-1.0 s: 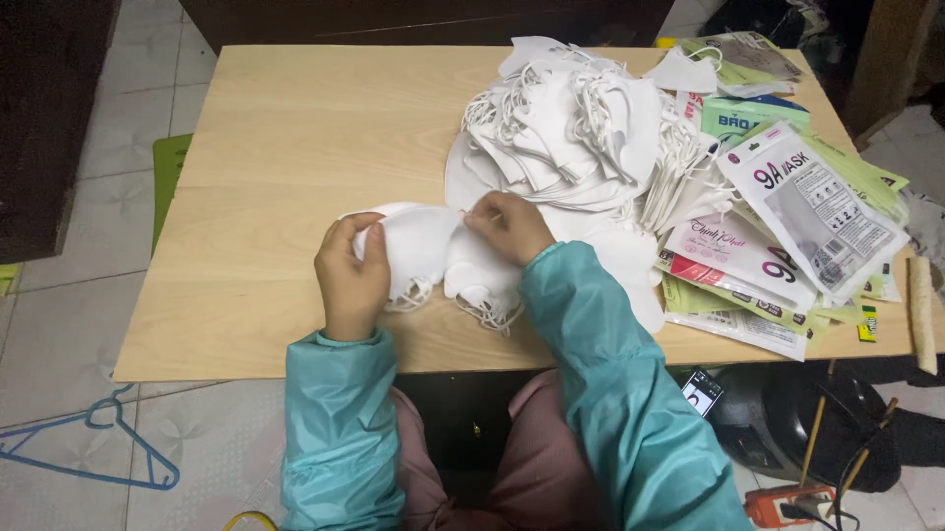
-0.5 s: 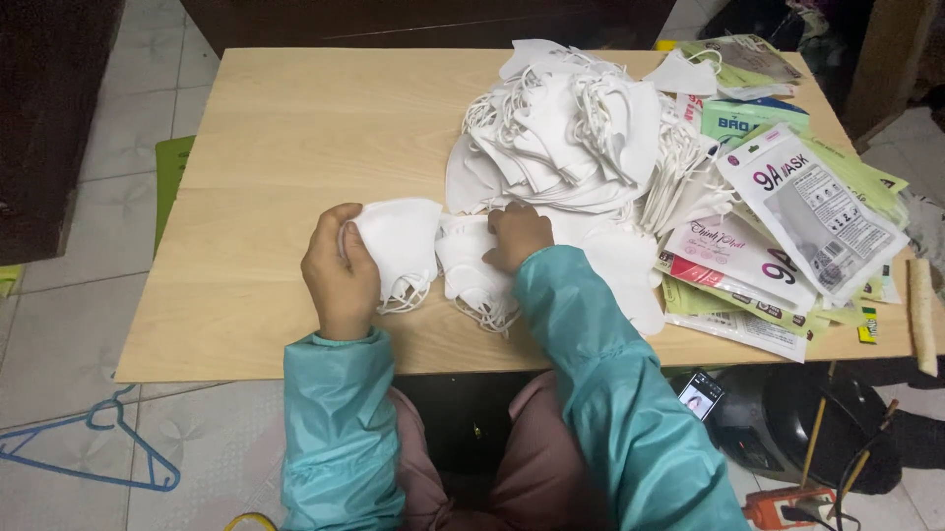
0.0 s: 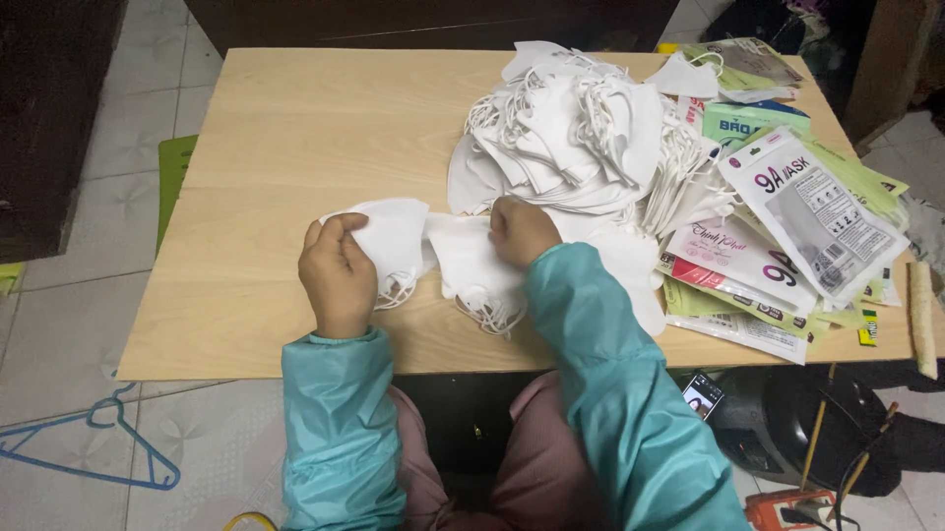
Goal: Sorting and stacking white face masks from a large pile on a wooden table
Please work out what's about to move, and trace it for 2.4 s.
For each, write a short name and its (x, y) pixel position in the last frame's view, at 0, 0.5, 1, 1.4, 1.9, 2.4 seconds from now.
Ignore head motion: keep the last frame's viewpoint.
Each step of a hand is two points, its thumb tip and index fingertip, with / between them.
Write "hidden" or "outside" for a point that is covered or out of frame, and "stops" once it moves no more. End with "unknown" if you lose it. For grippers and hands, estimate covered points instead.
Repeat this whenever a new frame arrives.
stack of white face masks: (387, 246) (415, 256) (405, 254) stops
white folded face mask: (471, 257) (442, 260) hidden hidden hidden hidden
left hand: (342, 236)/(363, 222) (390, 226)/(395, 221) (371, 233)/(373, 222) (369, 233)/(364, 202) (364, 232)/(379, 218) (365, 232)/(379, 217)
right hand: (495, 232)/(496, 230) (460, 230)/(456, 216) (496, 255)/(500, 235) (496, 255)/(501, 239) (499, 232)/(499, 229) (486, 259)/(491, 237)

